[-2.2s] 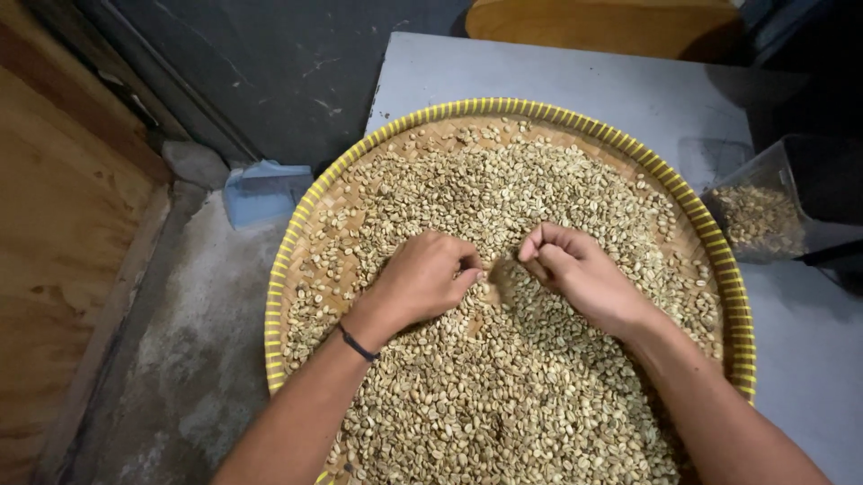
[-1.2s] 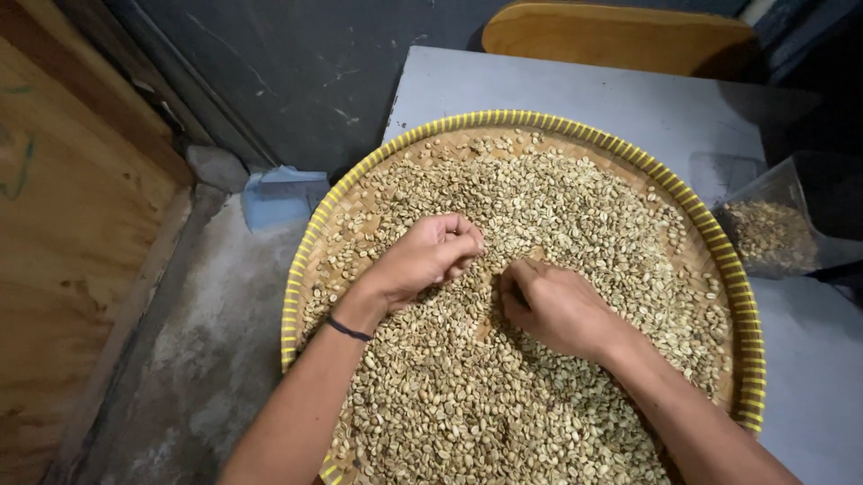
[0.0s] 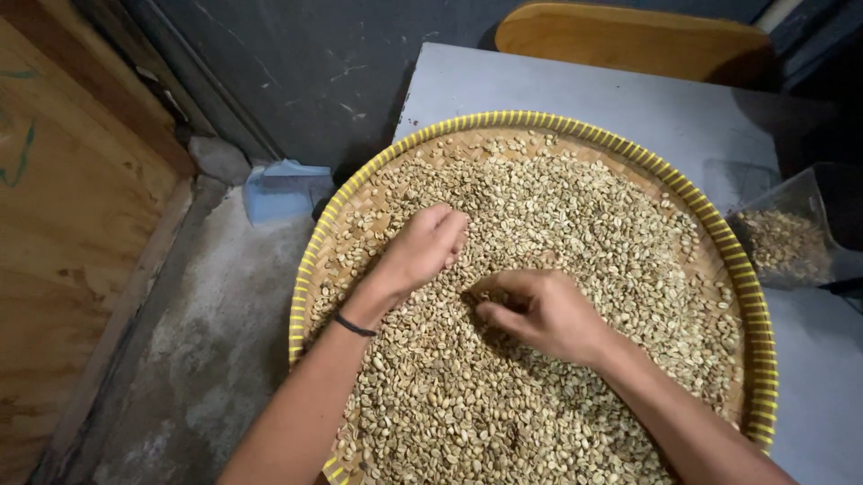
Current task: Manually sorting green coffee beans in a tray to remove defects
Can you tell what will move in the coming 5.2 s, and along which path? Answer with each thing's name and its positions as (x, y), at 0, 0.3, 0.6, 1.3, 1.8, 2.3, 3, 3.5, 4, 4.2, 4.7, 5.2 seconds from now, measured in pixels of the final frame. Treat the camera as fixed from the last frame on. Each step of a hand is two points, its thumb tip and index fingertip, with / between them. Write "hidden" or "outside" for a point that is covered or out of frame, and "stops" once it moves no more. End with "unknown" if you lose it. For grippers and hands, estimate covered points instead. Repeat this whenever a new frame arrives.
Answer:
left hand: (461, 222)/(464, 238) (468, 224)/(465, 227) (450, 232)/(454, 233) (454, 247)/(451, 252) (457, 256)/(459, 257) (460, 258)/(459, 267) (473, 229)/(472, 256) (470, 266)/(476, 274) (479, 265)/(491, 261) (483, 270)/(497, 263) (492, 267)/(491, 270) (482, 245)/(493, 247)
right hand: (488, 303)/(476, 297) (522, 293)/(525, 287) (535, 288)/(532, 266) (509, 269)/(496, 259) (516, 285)/(508, 281) (547, 247)/(545, 264) (514, 284)/(502, 279) (543, 293)/(543, 281) (540, 297)/(534, 291) (550, 288)/(538, 280) (541, 287)/(526, 289) (535, 287)/(521, 291)

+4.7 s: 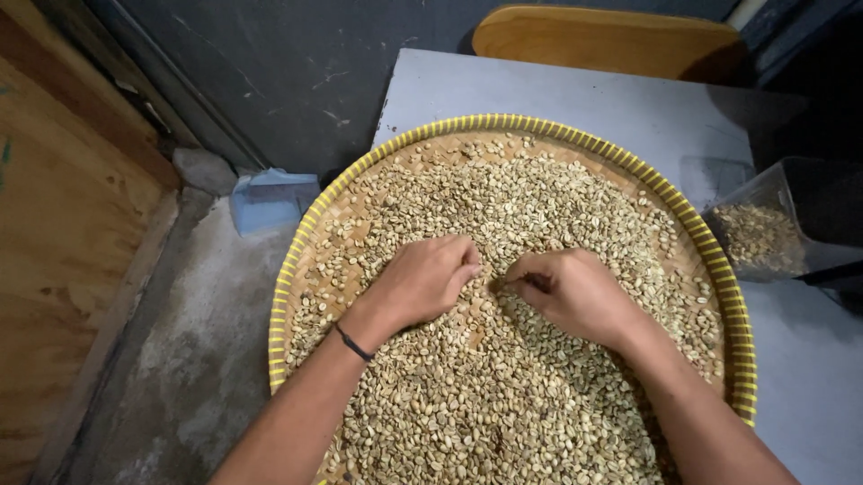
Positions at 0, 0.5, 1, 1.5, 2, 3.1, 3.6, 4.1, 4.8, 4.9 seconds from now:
left hand: (471, 271)/(472, 274) (460, 249)/(472, 251) (463, 306)/(474, 309) (464, 247)/(467, 253) (452, 257)/(465, 265) (464, 279)/(463, 288) (465, 277)/(477, 282) (472, 294)/(476, 296) (475, 276)/(473, 292) (465, 254)/(466, 278)
right hand: (520, 290)/(505, 291) (514, 289)/(501, 294) (518, 289)/(514, 294) (510, 307)/(499, 297) (487, 331)/(477, 327) (504, 302)/(490, 298) (550, 261)/(541, 263) (532, 278)/(517, 266) (508, 286)/(503, 277) (511, 286)/(506, 277)

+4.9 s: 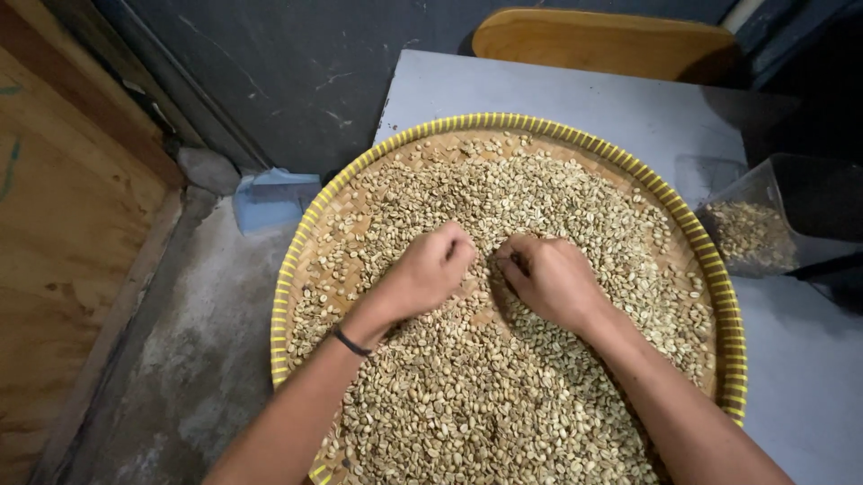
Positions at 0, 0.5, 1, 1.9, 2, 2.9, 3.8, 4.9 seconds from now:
small handful of defective coffee beans: hidden (439, 252) (485, 248) hidden hidden hidden hidden hidden
left hand: (463, 248)/(463, 272) (435, 217)/(444, 232) (462, 201)/(505, 205) (587, 320)/(580, 265) (600, 356)/(602, 290) (514, 304)/(493, 238) (497, 307)/(492, 245) (510, 282)/(498, 223)
right hand: (508, 282)/(503, 273) (519, 260)/(516, 262) (524, 248)/(502, 246) (654, 228)/(673, 283) (787, 167)/(776, 245) (529, 274)/(564, 219) (555, 394)/(517, 347) (579, 232)/(571, 227)

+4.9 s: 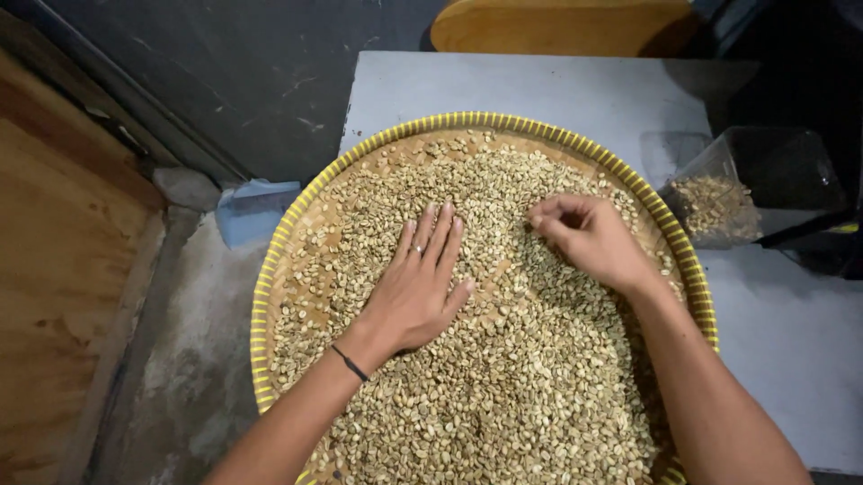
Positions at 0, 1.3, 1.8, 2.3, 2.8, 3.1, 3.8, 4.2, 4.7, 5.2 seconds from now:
left hand: (474, 282)/(460, 224) (417, 269)/(422, 269) (411, 272)/(418, 270) (418, 279)/(421, 285) (417, 280)/(418, 277) (403, 265)/(404, 261) (413, 275)/(420, 266) (435, 272)/(442, 269) (447, 281)/(451, 279) (444, 279)/(444, 280)
right hand: (537, 226)/(530, 222) (473, 262)/(461, 249) (459, 265)/(450, 254) (479, 256)/(475, 247) (451, 270)/(440, 264) (441, 271)/(439, 259) (480, 284)/(475, 277) (507, 269)/(499, 267) (497, 257)/(493, 251) (482, 274)/(478, 266)

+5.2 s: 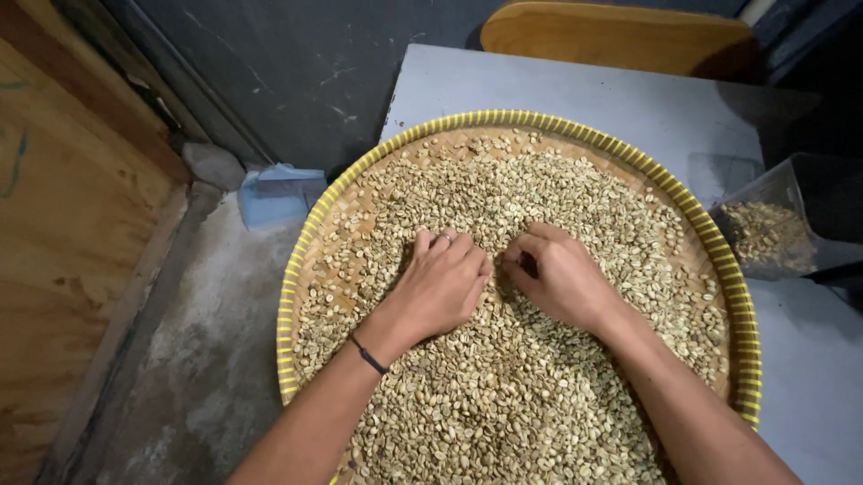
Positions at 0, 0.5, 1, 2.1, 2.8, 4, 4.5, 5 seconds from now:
left hand: (479, 279)/(477, 281) (459, 241)/(464, 249) (446, 229)/(460, 235) (467, 256)/(474, 254) (456, 279)/(464, 277) (441, 283)/(463, 276) (430, 265)/(445, 256) (424, 261)/(448, 244)
right hand: (516, 279)/(512, 270) (505, 288)/(495, 286) (498, 296)/(497, 294) (509, 268)/(492, 263) (529, 238)/(524, 238) (495, 269)/(471, 252) (520, 267)/(506, 262) (511, 273)/(498, 255)

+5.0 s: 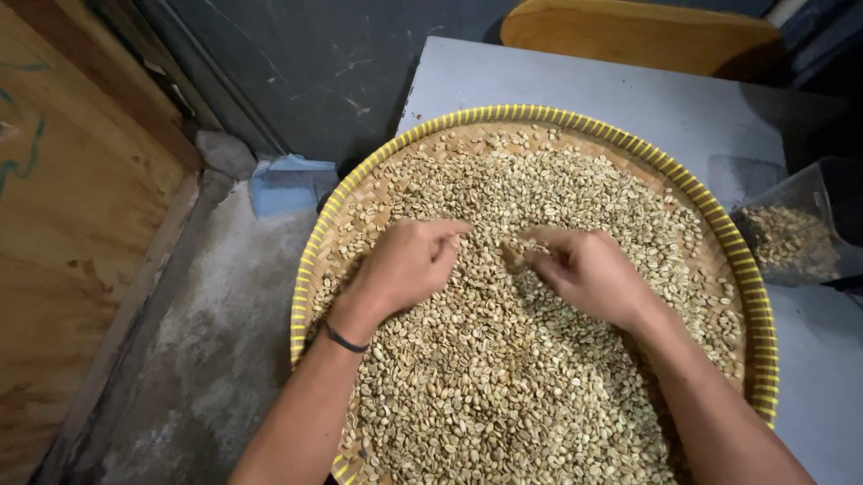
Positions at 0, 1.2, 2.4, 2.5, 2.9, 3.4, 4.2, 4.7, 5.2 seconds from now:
left hand: (442, 254)/(466, 238) (464, 270)/(477, 265) (471, 227)/(481, 238) (464, 226)/(472, 232) (475, 252)/(487, 255) (491, 284)/(496, 286) (476, 243)/(483, 256) (478, 281)/(486, 281) (476, 277)/(479, 279)
right hand: (530, 269)/(517, 252) (537, 267)/(537, 280) (545, 252)/(530, 261) (523, 268)/(515, 276) (515, 298)/(510, 289) (558, 242)/(554, 242) (507, 300)/(498, 294) (544, 258)/(533, 248) (515, 278)/(512, 270)

